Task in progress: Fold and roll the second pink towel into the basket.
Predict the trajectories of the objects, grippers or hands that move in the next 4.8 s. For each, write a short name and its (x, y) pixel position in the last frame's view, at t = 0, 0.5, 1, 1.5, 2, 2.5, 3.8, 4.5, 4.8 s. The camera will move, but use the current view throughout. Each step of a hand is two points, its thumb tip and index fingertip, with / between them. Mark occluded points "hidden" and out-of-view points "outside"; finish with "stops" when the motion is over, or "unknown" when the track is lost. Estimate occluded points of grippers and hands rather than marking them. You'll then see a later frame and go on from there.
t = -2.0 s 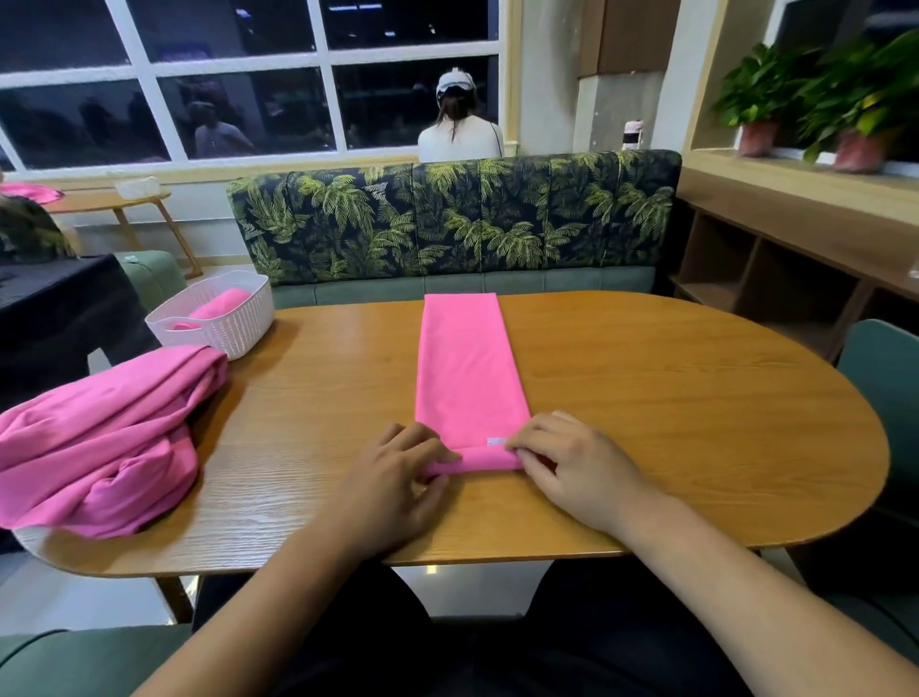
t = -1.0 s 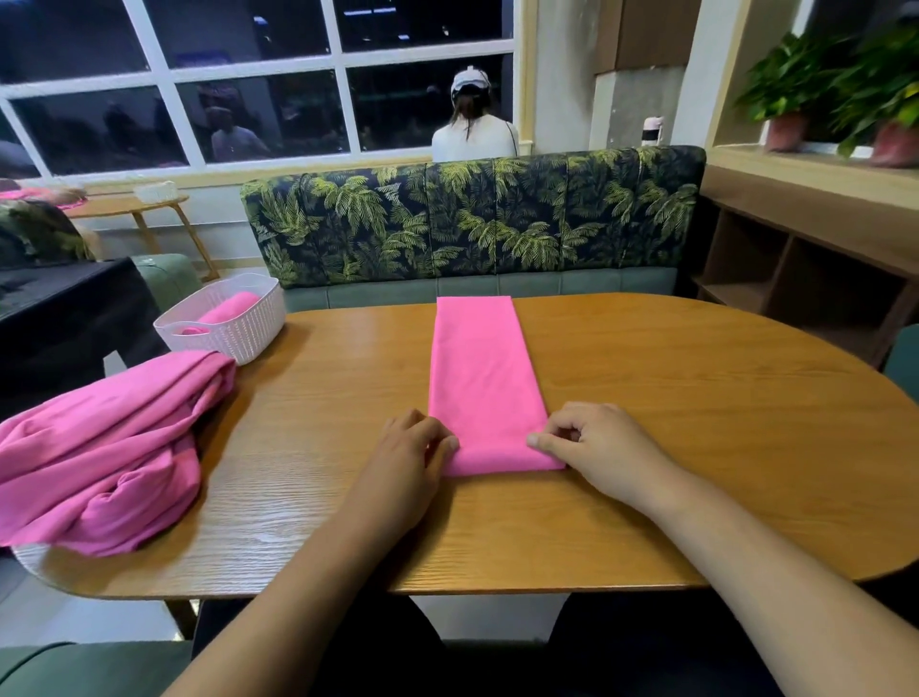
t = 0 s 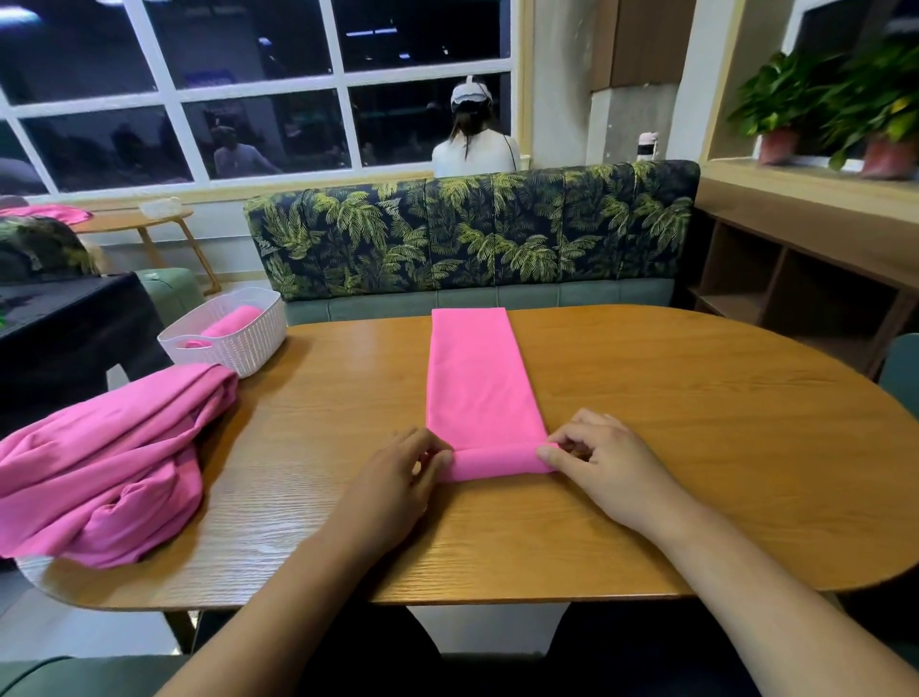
left hand: (448, 455)/(450, 458) (446, 436)/(440, 439) (449, 459)/(443, 439) (445, 432)/(440, 451) (439, 460)/(464, 445) (451, 458)/(461, 424) (444, 474)/(450, 434) (436, 440)/(436, 446) (436, 436)/(433, 443)
right hand: (540, 447)/(543, 456) (538, 448)/(535, 443) (535, 438)/(529, 420) (541, 427)/(542, 440) (540, 421)/(541, 422) (536, 444)/(530, 411) (536, 453)/(532, 418) (544, 423)/(540, 428) (541, 414)/(546, 436)

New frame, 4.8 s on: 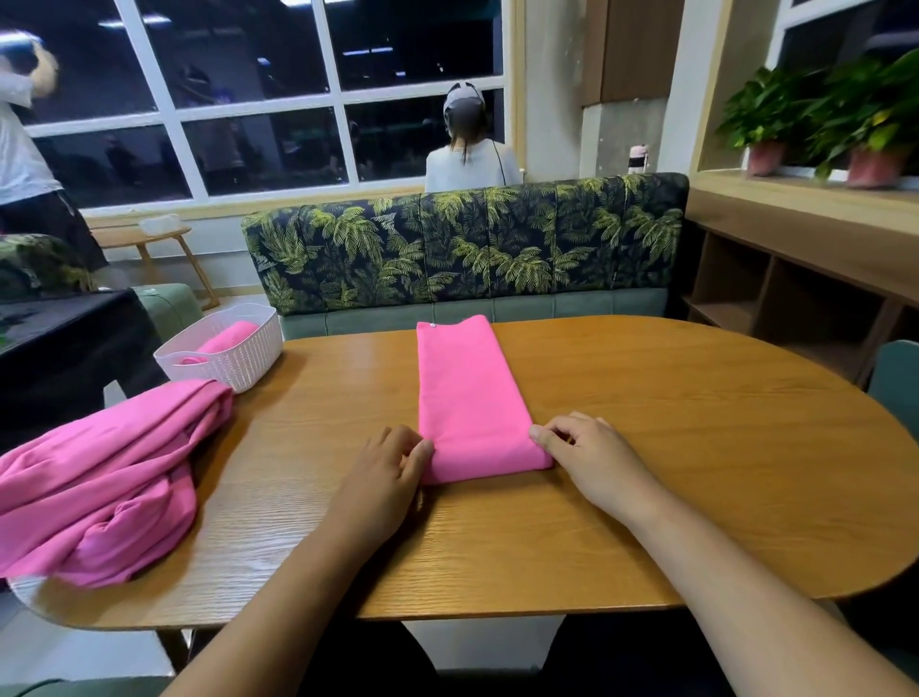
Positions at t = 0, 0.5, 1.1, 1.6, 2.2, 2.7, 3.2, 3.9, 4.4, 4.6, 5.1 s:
pink towel with elastic loop: (471, 404) (471, 401) (472, 400) (474, 410) (474, 407) (481, 406) (482, 412) (484, 408) (495, 415) stops
left hand: (428, 449)/(426, 456) (442, 486)/(445, 453) (441, 463)/(433, 442) (426, 437)/(429, 468) (436, 474)/(446, 447) (440, 464)/(437, 429) (431, 436)/(431, 471) (449, 470)/(445, 432) (452, 434)/(459, 438) (454, 410)/(453, 444) (464, 453)/(455, 419)
right hand: (533, 426)/(538, 447) (536, 464)/(529, 434) (534, 449)/(530, 413) (537, 432)/(536, 445) (535, 451)/(534, 415) (534, 424)/(535, 432) (543, 426)/(538, 422) (543, 414)/(534, 416) (557, 406)/(550, 435) (562, 417)/(542, 414) (545, 418)/(538, 397)

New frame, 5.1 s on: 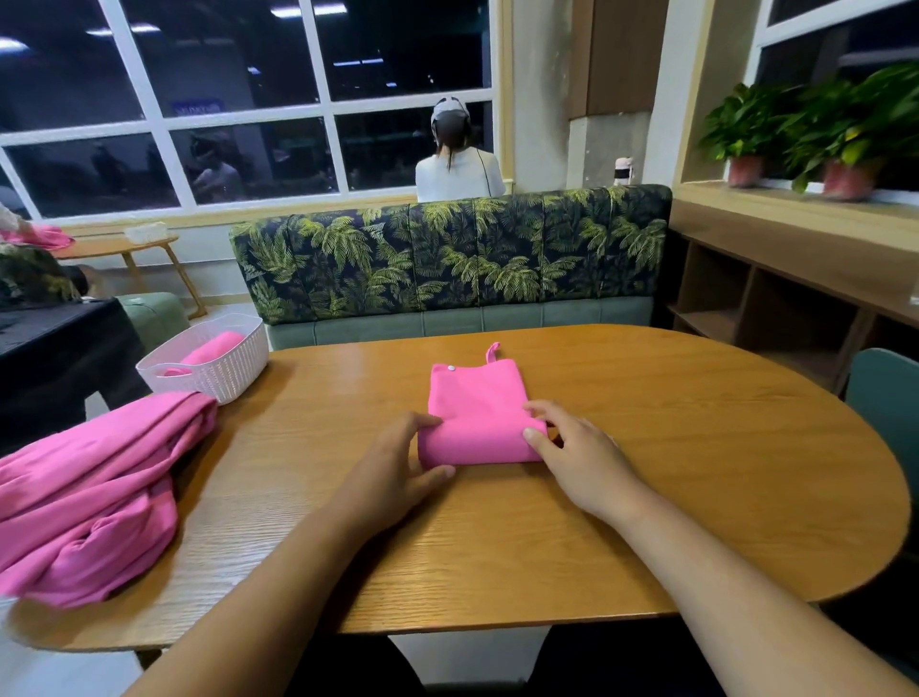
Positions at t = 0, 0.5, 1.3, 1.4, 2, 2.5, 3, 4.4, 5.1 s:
pink towel with elastic loop: (481, 423) (482, 436) (482, 425) (484, 424) (487, 436) (487, 437) (484, 429) (497, 422) (507, 393)
left hand: (449, 464)/(440, 429) (445, 441)/(447, 451) (463, 468)/(454, 423) (463, 460)/(454, 418) (450, 437)/(447, 439) (435, 415)/(442, 432) (463, 464)/(458, 414) (513, 452)/(480, 403) (492, 420)/(492, 380)
right hand: (529, 427)/(523, 407) (540, 422)/(530, 433) (535, 411)/(524, 411) (533, 401)/(523, 412) (536, 433)/(537, 410) (531, 428)/(530, 423) (524, 424)/(520, 402) (509, 396)/(513, 391) (512, 416)/(503, 365)

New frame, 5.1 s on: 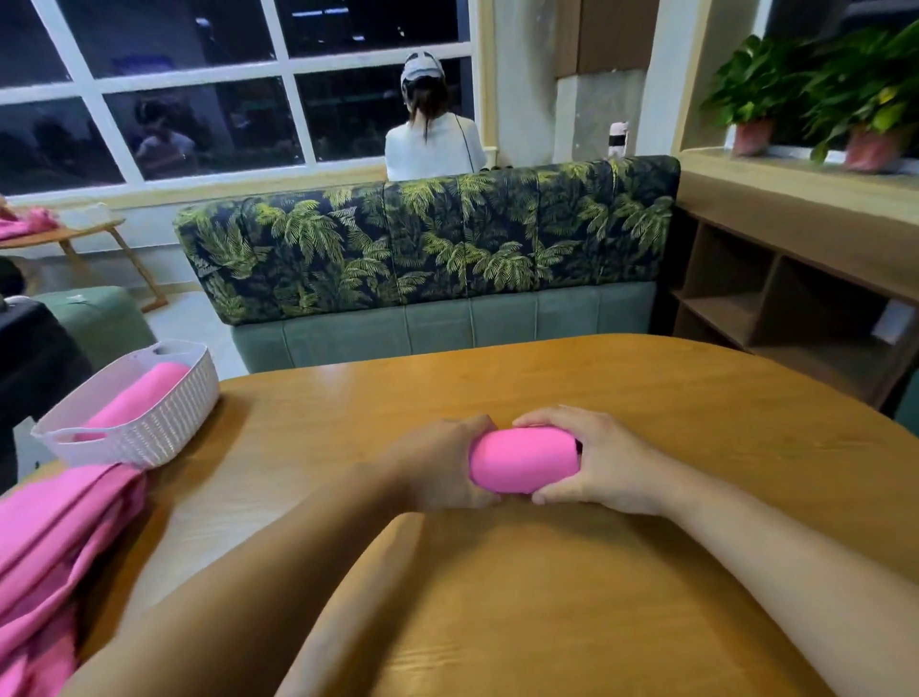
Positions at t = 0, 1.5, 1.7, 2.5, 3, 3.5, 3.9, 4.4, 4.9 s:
pink towel with elastic loop: (523, 460) (426, 334) (436, 338) (462, 349) (432, 342) (446, 378) (447, 373) (445, 354) (450, 355)
left hand: (505, 497)/(501, 437) (429, 374)/(423, 309) (433, 384)/(438, 316) (456, 381)/(448, 313) (444, 341)/(431, 326) (406, 327)/(425, 349) (397, 326)/(422, 349) (398, 332)/(435, 349) (404, 331)/(422, 354)
right hand: (532, 497)/(516, 424) (456, 340)/(453, 342) (480, 300)/(466, 310) (486, 361)/(482, 351) (441, 356)/(433, 324) (451, 378)/(441, 362) (463, 320)/(473, 360) (435, 387)/(438, 329) (470, 365)/(446, 330)

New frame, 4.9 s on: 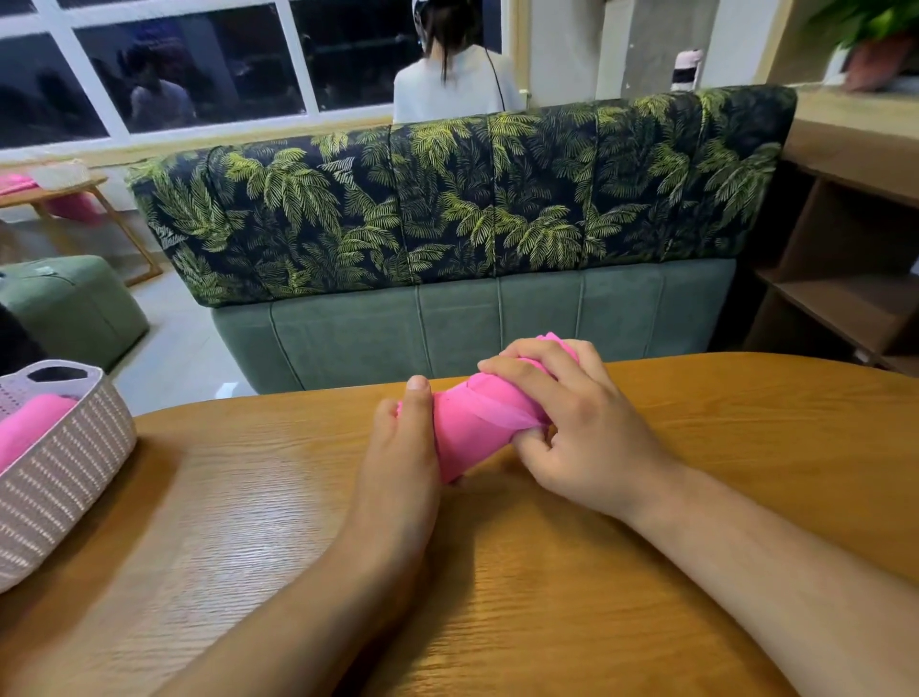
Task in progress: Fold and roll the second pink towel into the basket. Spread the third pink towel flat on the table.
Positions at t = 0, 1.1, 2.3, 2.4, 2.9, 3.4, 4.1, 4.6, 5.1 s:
pink towel with elastic loop: (492, 410) (491, 414) outside outside outside outside outside stops
left hand: (411, 371)/(444, 404) (409, 375)/(443, 386) outside outside outside outside outside outside outside
right hand: (527, 425)/(485, 362) (536, 349)/(519, 386) outside outside outside outside outside outside outside/(859, 695)

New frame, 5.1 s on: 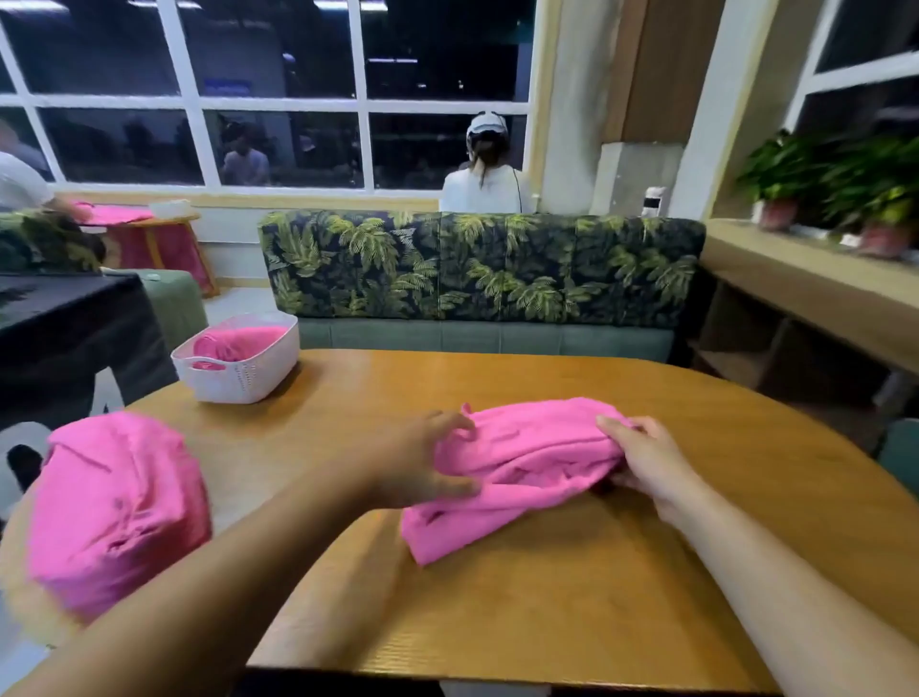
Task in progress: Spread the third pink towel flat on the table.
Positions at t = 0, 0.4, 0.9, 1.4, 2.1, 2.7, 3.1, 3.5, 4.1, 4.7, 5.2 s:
pink towel with white label: (514, 463) (524, 468) (571, 439) (585, 497) (574, 517) (565, 510) (552, 513) (548, 505) (609, 589) (556, 602) (521, 542)
left hand: (477, 488)/(473, 433) (456, 462)/(457, 438) (522, 428)/(523, 427) (569, 510)/(545, 536) (528, 459)/(518, 464) (495, 449)/(479, 418) (454, 450)/(461, 440) (503, 470)/(509, 428) (497, 432)/(500, 430) (499, 464)/(459, 482) (506, 465)/(492, 485)
right hand: (597, 416)/(606, 426) (504, 502)/(507, 407) (559, 361)/(570, 352) (634, 376)/(636, 345) (624, 475)/(612, 438) (584, 470)/(610, 416) (640, 463)/(630, 464) (606, 442)/(616, 409) (645, 507)/(646, 472) (651, 485)/(645, 467) (595, 390)/(558, 359)

